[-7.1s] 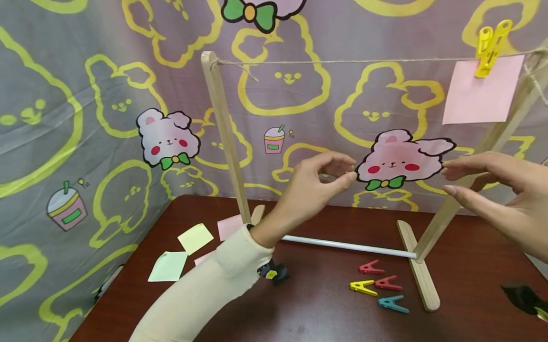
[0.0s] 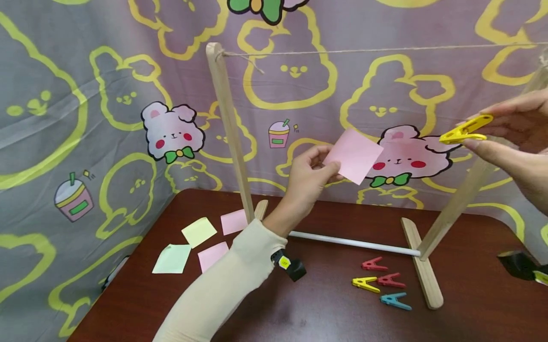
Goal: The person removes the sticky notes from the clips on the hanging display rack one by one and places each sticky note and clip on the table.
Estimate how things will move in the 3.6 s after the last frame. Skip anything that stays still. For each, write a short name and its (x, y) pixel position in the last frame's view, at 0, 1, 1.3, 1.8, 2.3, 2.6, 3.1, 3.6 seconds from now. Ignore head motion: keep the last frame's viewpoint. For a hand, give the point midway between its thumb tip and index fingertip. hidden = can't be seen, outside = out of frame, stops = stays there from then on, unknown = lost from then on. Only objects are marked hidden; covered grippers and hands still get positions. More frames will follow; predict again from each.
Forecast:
pink sticky note: (354, 156) (288, 217) (267, 223) (236, 245) (202, 259) (188, 268) (179, 281) hidden
yellow plastic clip: (464, 131) (397, 224) (388, 239) (375, 263) (368, 282) (361, 291) (357, 296) hidden
left hand: (340, 159) (276, 213) (256, 223) (223, 244) (190, 260) (176, 268) (167, 280) unknown
right hand: (472, 124) (399, 223) (392, 240) (375, 268) (369, 285) (363, 294) (359, 302) unknown

